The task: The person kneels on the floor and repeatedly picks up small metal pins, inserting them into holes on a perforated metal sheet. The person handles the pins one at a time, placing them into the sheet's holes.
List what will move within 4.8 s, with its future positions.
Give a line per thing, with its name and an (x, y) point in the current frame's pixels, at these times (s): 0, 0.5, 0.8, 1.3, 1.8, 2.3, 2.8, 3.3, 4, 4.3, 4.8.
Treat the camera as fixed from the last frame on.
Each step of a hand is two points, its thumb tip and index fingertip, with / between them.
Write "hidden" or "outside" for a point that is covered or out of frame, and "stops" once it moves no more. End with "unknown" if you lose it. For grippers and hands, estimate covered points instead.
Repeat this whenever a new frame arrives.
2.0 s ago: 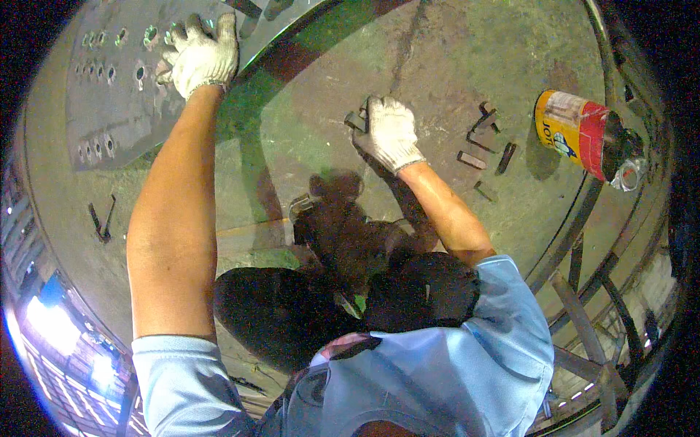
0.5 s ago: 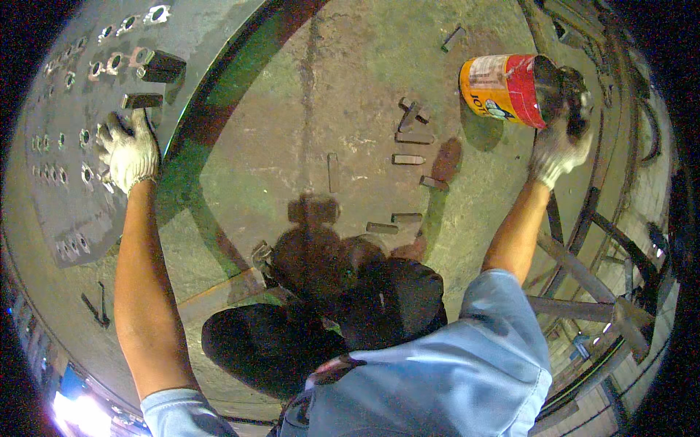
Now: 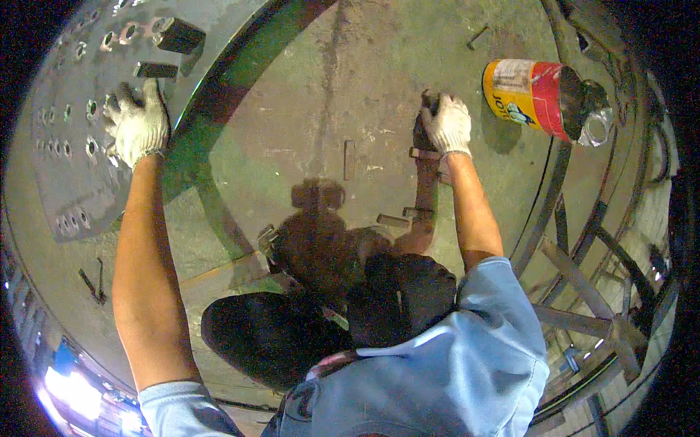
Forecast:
pair of dark steel pins: (430, 102) (582, 106) hidden hidden hidden hidden hidden hidden hidden hidden hidden
dark steel pin: (431, 136) (431, 136) (431, 136) (465, 125) hidden hidden hidden hidden hidden hidden hidden
shiny steel pin: (424, 154) (424, 154) (424, 154) (467, 129) hidden hidden hidden hidden hidden hidden hidden
short steel pin: (418, 213) (418, 213) (418, 213) (418, 213) (418, 213) (414, 211) (584, 160) hidden hidden hidden hidden
slender steel pin: (349, 160) (349, 160) (349, 160) (349, 160) (349, 160) (349, 160) (349, 160) (349, 160) (353, 144) (559, 137) hidden
right hand: (423, 108)/(441, 104) (567, 111)/(576, 105) (450, 162)/(465, 125) (448, 132)/(464, 122) (455, 183)/(460, 166) (414, 222)/(418, 204) (573, 147)/(583, 145) (387, 223)/(390, 208) (349, 150)/(368, 132) (545, 109)/(568, 120) (473, 41)/(487, 45)

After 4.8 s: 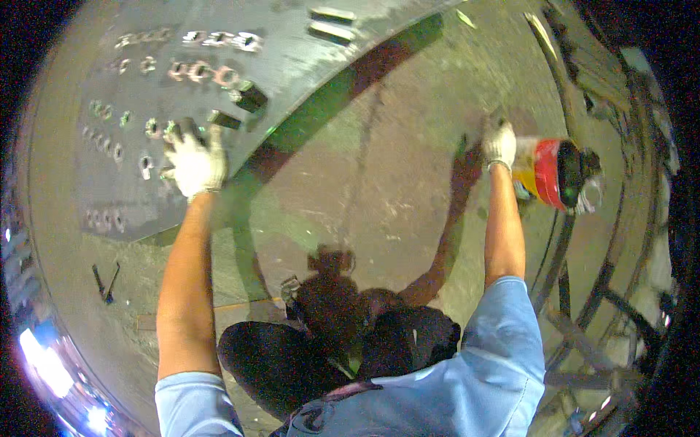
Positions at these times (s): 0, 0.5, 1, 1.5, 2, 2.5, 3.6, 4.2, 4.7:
dark steel pin: (498, 118) (466, 119) (568, 163) hidden hidden hidden hidden hidden hidden
small dark steel pin: (224, 120) (224, 120) (224, 120) (224, 120) (224, 120) (219, 106) hidden hidden hidden
pair of shiny steel pins: (331, 25) (331, 25) (331, 25) (313, 24) (242, 81) (277, 79) (221, 85) (215, 82) (211, 79)
left hand: (215, 128)/(183, 120) (203, 140)/(169, 132) (218, 125)/(184, 120) (224, 126)/(188, 122) (221, 128)/(188, 122) (216, 128)/(187, 121) (216, 127)/(187, 118) (180, 180)/(146, 171) (125, 130)/(101, 151)
right hand: (487, 118)/(500, 120) (475, 125)/(474, 133) (552, 156)/(558, 146) (322, 32)/(333, 17) (243, 131)/(270, 64) (216, 107)/(226, 63) (222, 104)/(224, 60) (208, 99)/(222, 55) (217, 103)/(217, 54)

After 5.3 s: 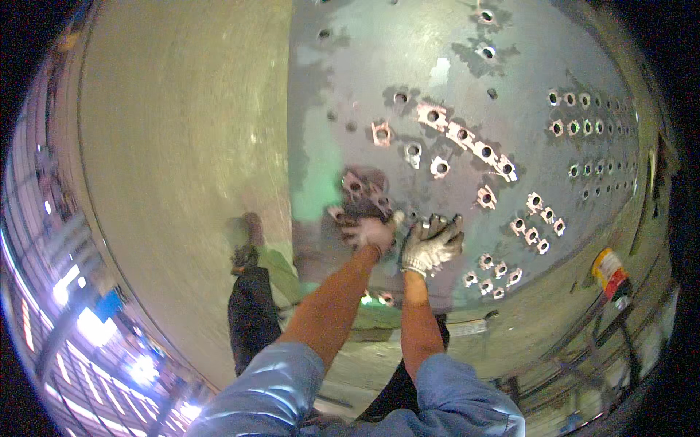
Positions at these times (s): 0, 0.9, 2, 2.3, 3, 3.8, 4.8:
pair of shiny steel pins: (433, 224) (443, 219) (330, 240) stops
left hand: (400, 216)/(357, 215) (413, 194)/(421, 144) (145, 342)/(161, 323) (160, 396)/(179, 376) (181, 372)/(183, 375) (176, 426)/(188, 418) (163, 429)/(167, 410)
right hand: (423, 221)/(463, 220) (433, 216)/(465, 224) (210, 363)/(232, 359) (163, 390)/(193, 398) (113, 381)/(115, 374) (148, 421)/(151, 413) (143, 425)/(162, 435)

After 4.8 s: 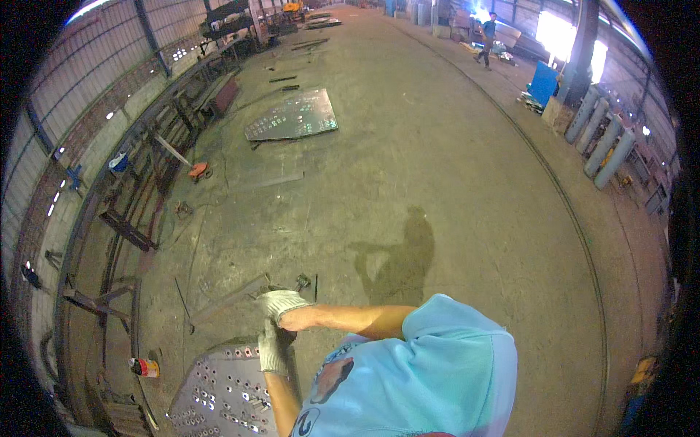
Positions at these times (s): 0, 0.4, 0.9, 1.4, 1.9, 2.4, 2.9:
left hand: (267, 318)/(282, 316) (274, 309)/(284, 311) (303, 290)/(307, 297) (285, 289)/(289, 289) (282, 304)/(283, 304) (246, 297)/(248, 289) (265, 251)/(264, 247)
right hand: (280, 321)/(266, 307) (280, 312)/(264, 298) (284, 259)/(293, 250) (265, 225)/(245, 245) (242, 223)/(219, 243) (236, 289)/(251, 293) (260, 243)/(263, 248)

